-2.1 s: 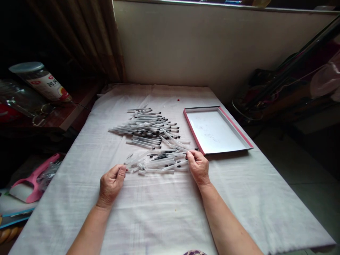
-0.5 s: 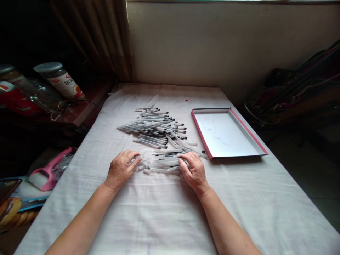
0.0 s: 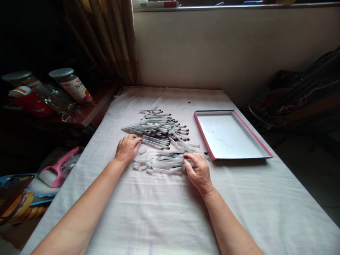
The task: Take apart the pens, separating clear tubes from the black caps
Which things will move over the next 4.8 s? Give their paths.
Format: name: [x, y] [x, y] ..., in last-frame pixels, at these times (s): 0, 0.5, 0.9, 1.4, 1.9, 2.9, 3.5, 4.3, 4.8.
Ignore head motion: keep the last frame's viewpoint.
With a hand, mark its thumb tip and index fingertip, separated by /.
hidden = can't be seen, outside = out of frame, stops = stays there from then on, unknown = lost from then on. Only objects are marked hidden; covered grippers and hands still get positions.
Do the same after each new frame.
clear pen with black cap: [149, 145] [150, 147] [139, 138] [161, 165] [161, 167] [159, 163] [159, 165] [160, 166] [158, 163]
left hand: [140, 144]/[142, 141] [138, 146]/[139, 144] [130, 146]/[132, 144] [143, 168]/[145, 165] [145, 169]/[146, 166] [142, 168]/[141, 162] [142, 168]/[143, 165] [145, 171]/[145, 169] [141, 169]/[141, 179]
right hand: [186, 160]/[183, 157] [188, 159]/[184, 157] [189, 158]/[184, 156] [178, 163]/[175, 166] [177, 164]/[175, 169] [178, 164]/[175, 164] [179, 165]/[175, 166] [179, 164]/[175, 165] [187, 160]/[184, 157]

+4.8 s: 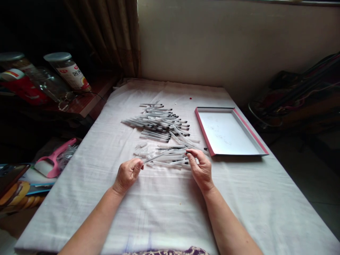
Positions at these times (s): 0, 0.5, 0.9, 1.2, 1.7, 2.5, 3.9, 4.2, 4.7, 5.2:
clear pen with black cap: [158, 157] [159, 158] [162, 160] [179, 154] [180, 152] [161, 163] hidden hidden hidden hidden
clear pen with black cap: hidden hidden hidden hidden hidden hidden hidden [160, 116] [162, 148] [159, 156]
thin pen refill: hidden hidden hidden [151, 156] [150, 155] [159, 160] hidden hidden hidden hidden
left hand: [142, 162]/[141, 171] [143, 163]/[142, 172] [145, 164]/[143, 173] [138, 158]/[138, 161] [136, 157]/[136, 158] [147, 163]/[148, 163] [154, 126]/[154, 122] [159, 119]/[158, 118] [142, 150]/[144, 147] [141, 158]/[143, 155]
right hand: [187, 154]/[185, 151] [186, 155]/[182, 151] [179, 157]/[177, 157] [195, 151]/[193, 152] [195, 150]/[194, 147] [172, 159]/[176, 171] [187, 149]/[183, 147] [192, 153]/[187, 152] [183, 149]/[180, 149] [176, 154]/[174, 154]

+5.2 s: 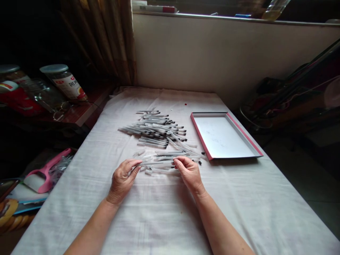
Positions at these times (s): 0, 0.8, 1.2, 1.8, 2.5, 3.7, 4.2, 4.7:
clear pen with black cap: [157, 163] [156, 165] [156, 164] [157, 163] [157, 164] [157, 163] [178, 159] [174, 156]
left hand: [139, 166]/[142, 163] [138, 167]/[139, 166] [139, 168]/[140, 167] [141, 169]/[139, 163] [141, 169]/[140, 164] [138, 169]/[139, 178] [131, 164]/[133, 170] [135, 168]/[137, 170]
right hand: [174, 160]/[172, 161] [174, 163]/[173, 161] [175, 163]/[174, 161] [175, 163]/[174, 161] [175, 163]/[174, 161] [177, 160]/[173, 157] [193, 154]/[191, 154] [187, 156]/[185, 157]

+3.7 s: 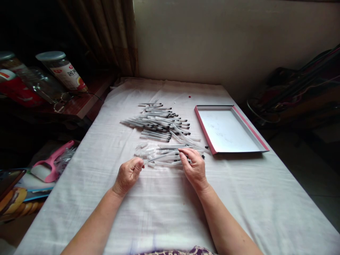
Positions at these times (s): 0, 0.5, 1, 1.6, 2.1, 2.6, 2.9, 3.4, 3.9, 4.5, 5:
clear pen with black cap: [160, 157] [181, 152] [177, 149] [164, 163] hidden hidden hidden hidden hidden hidden hidden
clear pen with black cap: hidden hidden hidden hidden hidden [155, 140] [155, 139] [162, 157] [163, 160] [163, 157] [163, 156]
thin pen refill: hidden [150, 157] [153, 157] [159, 160] hidden hidden hidden hidden hidden hidden hidden
left hand: [142, 162]/[142, 170] [134, 157]/[136, 162] [138, 161]/[140, 163] [143, 164]/[143, 170] [141, 151]/[139, 149] [144, 140]/[146, 138] [145, 138]/[146, 137] [148, 159]/[148, 155] [149, 163]/[150, 159] [147, 159]/[144, 157] [146, 158]/[144, 157]
right hand: [181, 154]/[177, 151] [198, 147]/[195, 148] [191, 150]/[188, 150] [181, 156]/[181, 166] [186, 153]/[183, 152] [186, 154]/[182, 150] [188, 153]/[184, 150] [182, 157]/[177, 157] [180, 159]/[176, 161] [183, 157]/[180, 159] [182, 157]/[179, 158]

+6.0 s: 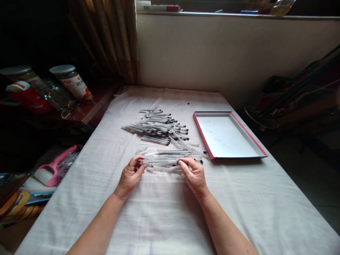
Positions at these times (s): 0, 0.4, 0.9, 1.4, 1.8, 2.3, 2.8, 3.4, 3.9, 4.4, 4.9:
clear pen with black cap: [162, 161] [162, 162] [158, 160] [160, 160] [162, 163] [183, 153] [174, 155] [166, 167] hidden hidden hidden
thin pen refill: hidden hidden hidden hidden hidden [149, 159] [155, 160] [161, 165] hidden hidden hidden
left hand: [146, 165]/[144, 159] [146, 165]/[145, 162] [143, 163]/[144, 166] [144, 163]/[144, 166] [146, 165]/[146, 167] [137, 160]/[136, 161] [142, 164]/[142, 163] [145, 165]/[143, 173] [144, 155]/[142, 154] [148, 143]/[150, 141] [151, 144]/[151, 144]
right hand: [180, 162]/[177, 162] [180, 162]/[176, 162] [187, 158]/[184, 156] [185, 159]/[181, 156] [179, 162]/[175, 162] [199, 152]/[196, 152] [189, 156]/[185, 156] [185, 160]/[184, 165] [185, 155]/[182, 155] [185, 156]/[181, 154] [189, 156]/[184, 153]

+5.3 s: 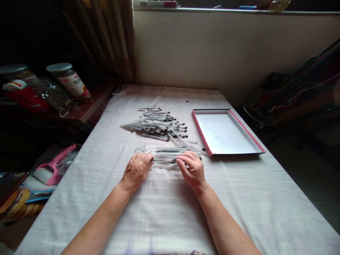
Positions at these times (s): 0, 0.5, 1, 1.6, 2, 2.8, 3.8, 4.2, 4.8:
clear pen with black cap: [164, 159] [165, 161] [166, 159] [165, 159] [164, 159] [164, 159] [163, 157] [164, 159] [179, 152]
left hand: [153, 161]/[153, 159] [154, 165]/[154, 162] [153, 165]/[152, 161] [151, 165]/[150, 160] [150, 164]/[149, 159] [150, 163]/[149, 158] [148, 162]/[149, 161] [149, 164]/[150, 162] [133, 155]/[133, 154]
right hand: [178, 158]/[174, 160] [178, 159]/[175, 160] [182, 157]/[180, 159] [183, 157]/[181, 157] [183, 157]/[180, 156] [183, 157]/[180, 157] [185, 153]/[182, 149] [181, 156]/[178, 155] [194, 150]/[192, 151]

